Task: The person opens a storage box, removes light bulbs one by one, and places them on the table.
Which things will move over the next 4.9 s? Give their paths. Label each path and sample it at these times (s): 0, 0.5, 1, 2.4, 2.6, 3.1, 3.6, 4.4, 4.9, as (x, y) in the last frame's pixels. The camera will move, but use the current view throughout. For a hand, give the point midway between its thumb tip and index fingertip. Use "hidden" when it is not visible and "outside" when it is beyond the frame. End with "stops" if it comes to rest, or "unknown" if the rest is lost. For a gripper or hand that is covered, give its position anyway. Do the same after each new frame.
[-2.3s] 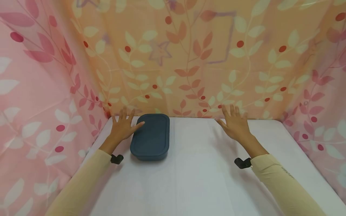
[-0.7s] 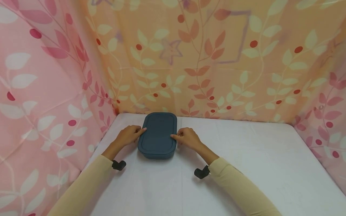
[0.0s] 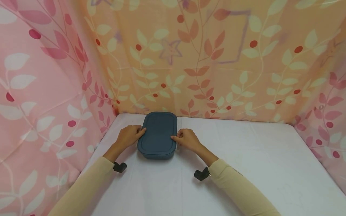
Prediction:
dark blue box lid: (158, 133) (158, 132) (157, 135) (183, 159) (188, 164) (197, 174) (196, 180) (193, 182) (193, 182)
left hand: (141, 134) (140, 132) (138, 136) (162, 161) (166, 165) (174, 175) (173, 180) (172, 182) (161, 171)
right hand: (174, 140) (174, 139) (174, 142) (203, 170) (209, 176) (218, 186) (217, 190) (214, 191) (215, 187)

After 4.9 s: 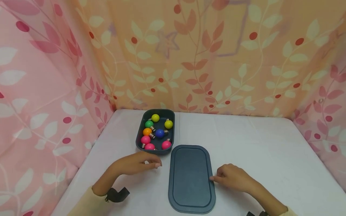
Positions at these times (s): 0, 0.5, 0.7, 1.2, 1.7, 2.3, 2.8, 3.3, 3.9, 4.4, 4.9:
left hand: (159, 168) (144, 137) (142, 127) (139, 121) unknown
right hand: (214, 182) (209, 165) (205, 162) (196, 155) (192, 155) (190, 155) (180, 149) (167, 143) (163, 145) (165, 144) (162, 145)

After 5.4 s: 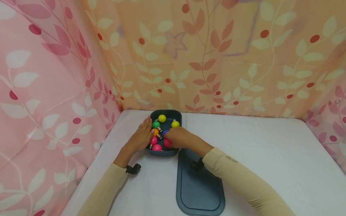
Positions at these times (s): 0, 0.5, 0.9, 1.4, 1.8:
pink light bulb: (168, 143) (167, 136) (173, 131) (186, 125) (191, 122)
right hand: (168, 144) (165, 138) (171, 132) (185, 124) (190, 119)

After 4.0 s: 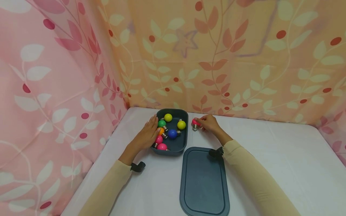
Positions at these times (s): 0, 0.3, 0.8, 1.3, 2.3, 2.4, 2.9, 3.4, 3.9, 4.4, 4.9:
blue light bulb: (172, 134) (172, 134) (172, 134) (172, 134) (172, 134) (172, 134) (171, 134) (171, 134) (170, 133) (173, 129) (182, 130)
right hand: (196, 121) (197, 120) (196, 117) (189, 120) (170, 136) (171, 136) (170, 135) (169, 136) (168, 134) (172, 131) (182, 130)

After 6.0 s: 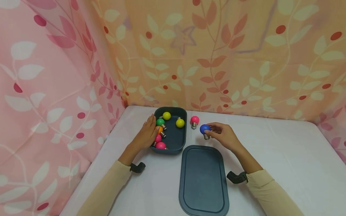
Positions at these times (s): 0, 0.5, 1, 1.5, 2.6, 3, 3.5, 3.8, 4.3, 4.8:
blue light bulb: (205, 130) (211, 128) (212, 130) (213, 130) (206, 124) (205, 123) (201, 123) stops
right hand: (205, 130) (212, 127) (213, 129) (214, 130) (208, 123) (209, 122) (209, 118) (200, 118) (177, 129) (164, 139)

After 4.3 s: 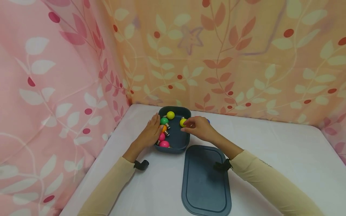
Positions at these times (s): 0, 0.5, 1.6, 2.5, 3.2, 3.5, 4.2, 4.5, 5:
pink light bulb: (164, 144) (164, 144) (164, 143) (170, 136) (187, 128) (196, 125) (208, 124) (212, 123) (215, 122)
right hand: (181, 128) (168, 138) (164, 145) (168, 134) (186, 127) (196, 124) (209, 123) (213, 122) (216, 121)

